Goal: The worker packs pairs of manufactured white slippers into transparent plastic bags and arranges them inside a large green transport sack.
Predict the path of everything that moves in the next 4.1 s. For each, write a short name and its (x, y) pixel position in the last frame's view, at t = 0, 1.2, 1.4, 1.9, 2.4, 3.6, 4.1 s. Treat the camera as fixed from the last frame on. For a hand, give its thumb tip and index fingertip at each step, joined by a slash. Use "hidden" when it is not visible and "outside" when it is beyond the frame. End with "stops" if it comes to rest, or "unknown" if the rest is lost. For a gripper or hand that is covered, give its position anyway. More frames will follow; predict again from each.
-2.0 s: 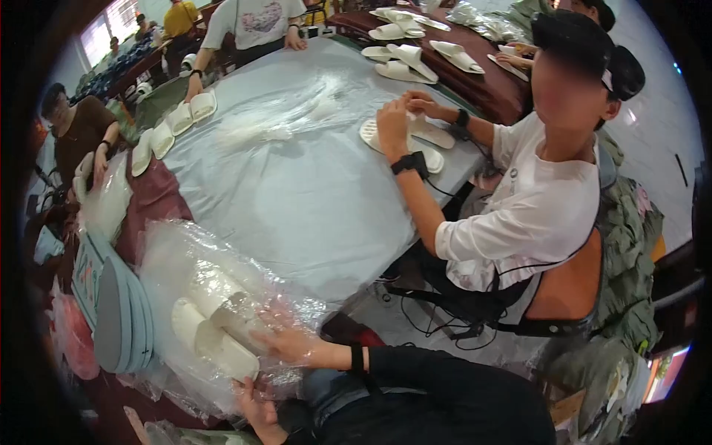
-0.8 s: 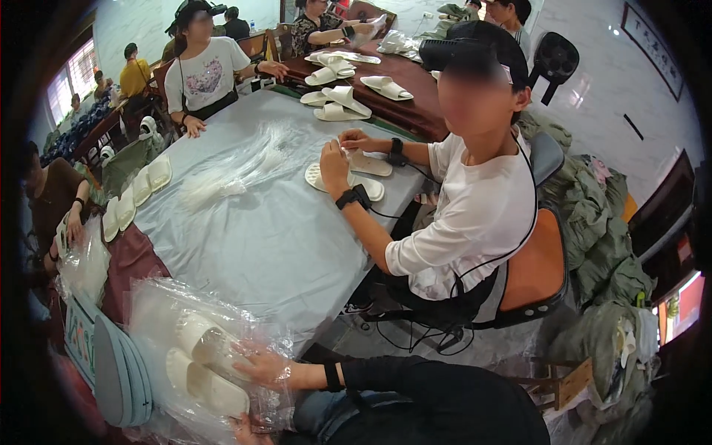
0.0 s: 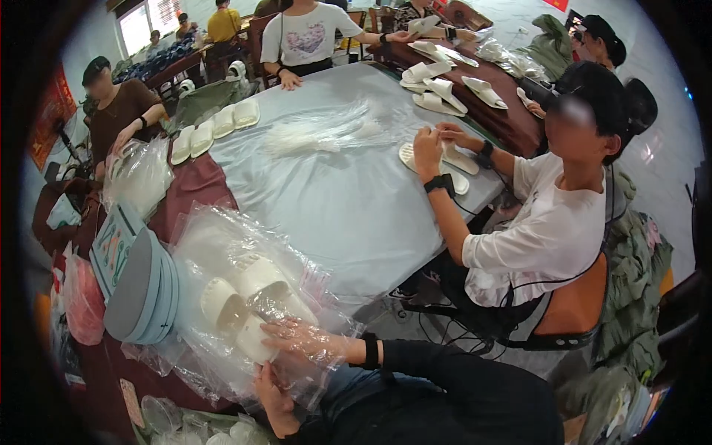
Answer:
left hand: (268, 363)/(262, 353) (274, 361)/(280, 360) (293, 364)/(290, 358) (280, 366)/(284, 357) (278, 367)/(291, 363) (289, 359)/(305, 352) (272, 364)/(285, 349)
right hand: (290, 356)/(268, 341) (308, 354)/(284, 335) (303, 344)/(283, 324) (320, 367)/(309, 354) (339, 328)/(358, 290) (304, 350)/(290, 331) (304, 388)/(288, 372)

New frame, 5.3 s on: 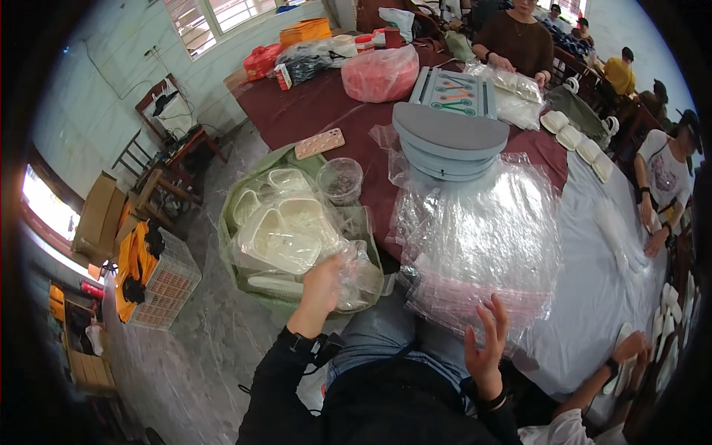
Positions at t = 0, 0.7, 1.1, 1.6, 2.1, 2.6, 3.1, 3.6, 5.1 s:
pair of white slippers: (280, 235) (282, 210) (302, 214) (302, 214) (302, 214) hidden hidden hidden hidden
transparent plastic bag: (296, 243) (293, 224) (306, 228) (306, 228) (306, 228) hidden hidden hidden hidden
pair of white slippers: (623, 362) (623, 362) (623, 362) (623, 362) (623, 362) (568, 322) (564, 322) (545, 310) (495, 340)
left hand: (338, 253)/(346, 249) (294, 236)/(302, 233) (310, 261)/(289, 234) (422, 288)/(426, 265) (466, 292)/(472, 274) (464, 296)/(473, 275) (463, 294)/(469, 270) (463, 289)/(471, 273) (463, 263)/(472, 249)
right hand: (472, 329)/(480, 308) (468, 327)/(478, 308) (472, 324)/(485, 303) (486, 313)/(503, 292) (556, 330)/(570, 324) (550, 321)/(564, 314) (565, 314)/(569, 317) (552, 321)/(566, 304) (490, 355)/(489, 328)

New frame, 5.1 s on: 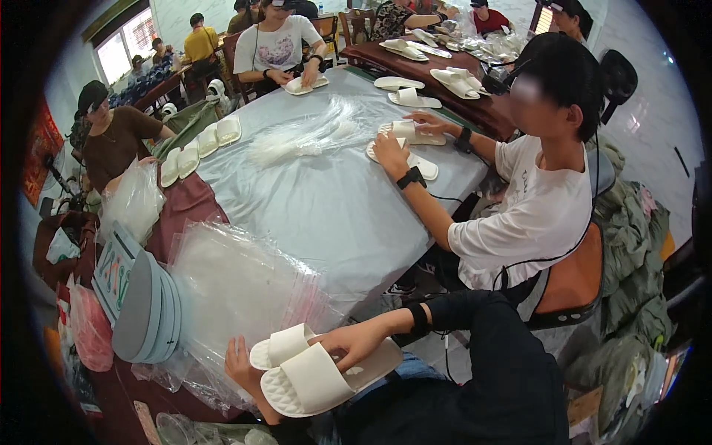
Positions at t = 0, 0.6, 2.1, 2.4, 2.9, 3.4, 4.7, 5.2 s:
pair of white slippers: (317, 369) (303, 359) (249, 304) (259, 291) (260, 306) (257, 307) (275, 302) (257, 306)
transparent plastic bag: (247, 303) (249, 295) (255, 302) (260, 297) (266, 313) (265, 322) (276, 320) (262, 329)
left hand: (253, 351)/(240, 338) (271, 351)/(243, 333) (290, 360)/(257, 352) (286, 360)/(259, 350) (267, 365)/(254, 361) (273, 369)/(271, 366) (283, 368)/(295, 356) (287, 375)/(293, 359)
right hand: (334, 375)/(306, 368) (342, 372)/(318, 365) (272, 331)/(266, 310) (268, 338)/(258, 322) (287, 360)/(269, 346) (282, 360)/(260, 344) (327, 308)/(311, 285) (288, 373)/(284, 348)

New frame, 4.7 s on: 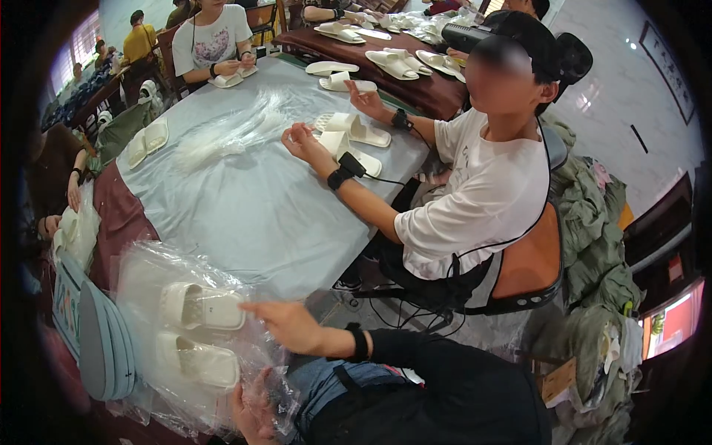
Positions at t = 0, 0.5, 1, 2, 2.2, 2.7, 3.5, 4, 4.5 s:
pair of white slippers: (201, 334) (192, 340) (190, 345) outside hidden hidden outside outside hidden
transparent plastic bag: (214, 345) (205, 358) (203, 360) outside hidden outside outside stops
left hand: (236, 390)/(246, 375) (241, 398)/(243, 380) (235, 411)/(242, 400) outside outside outside unknown
right hand: (264, 324)/(242, 303) (239, 398)/(229, 373) (285, 436)/(260, 427) (267, 356)/(249, 343) (260, 362)/(242, 350) (263, 373)/(245, 363) (263, 380)/(246, 371) (253, 375)/(236, 364) (238, 353)/(223, 335)

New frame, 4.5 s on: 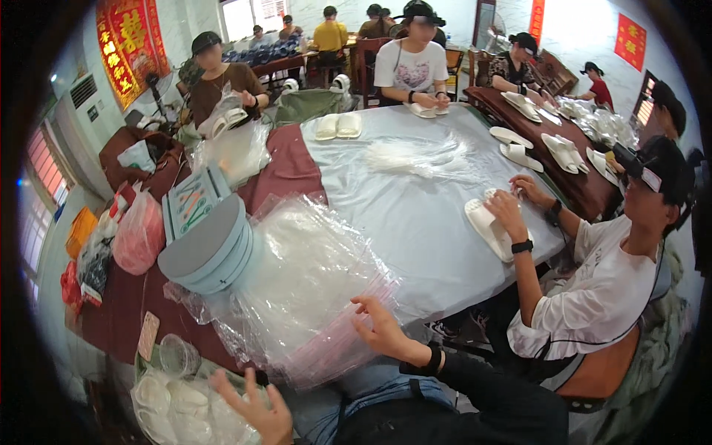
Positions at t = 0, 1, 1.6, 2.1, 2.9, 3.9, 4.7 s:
pair of white slippers: (496, 225) (496, 225) (428, 246) (432, 243) (409, 273) (362, 339) (365, 319)
left hand: (263, 391)/(239, 377) (335, 348)/(319, 326) (316, 345)/(313, 324) (310, 345)/(310, 321) (307, 335)/(302, 326) (293, 316)/(294, 308) (330, 330)/(328, 309)
right hand: (356, 321)/(355, 301) (391, 296)/(397, 276) (428, 242)/(428, 235) (436, 236)/(450, 231) (420, 267)/(414, 261) (380, 348)/(371, 329) (378, 314)/(370, 299)

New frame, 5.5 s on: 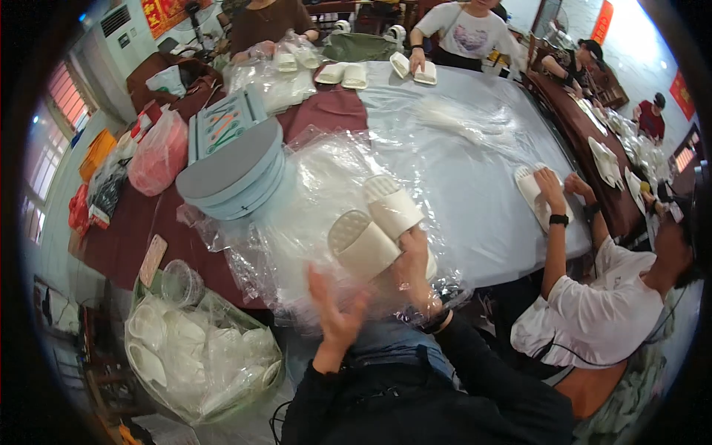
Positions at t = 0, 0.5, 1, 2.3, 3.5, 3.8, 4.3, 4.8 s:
pair of white slippers: (380, 231) (366, 236) (348, 238) (345, 235) (344, 240) (343, 244) (296, 251) (149, 368)
transparent plastic bag: (373, 231) (374, 241) (360, 248) (358, 252) (352, 253) (344, 263) (312, 265) (160, 378)
left hand: (373, 303)/(357, 278) (351, 278)/(354, 268) (335, 275)/(347, 270) (352, 290)/(356, 281) (339, 278)/(357, 279) (346, 284)/(364, 285) (346, 298)/(349, 283) (194, 382)/(188, 377)
right hand: (384, 243)/(390, 225) (375, 247)/(374, 239) (365, 274)/(363, 253) (378, 277)/(377, 257) (387, 302)/(375, 278) (359, 334)/(349, 308) (359, 350)/(346, 331) (350, 329)/(331, 315)

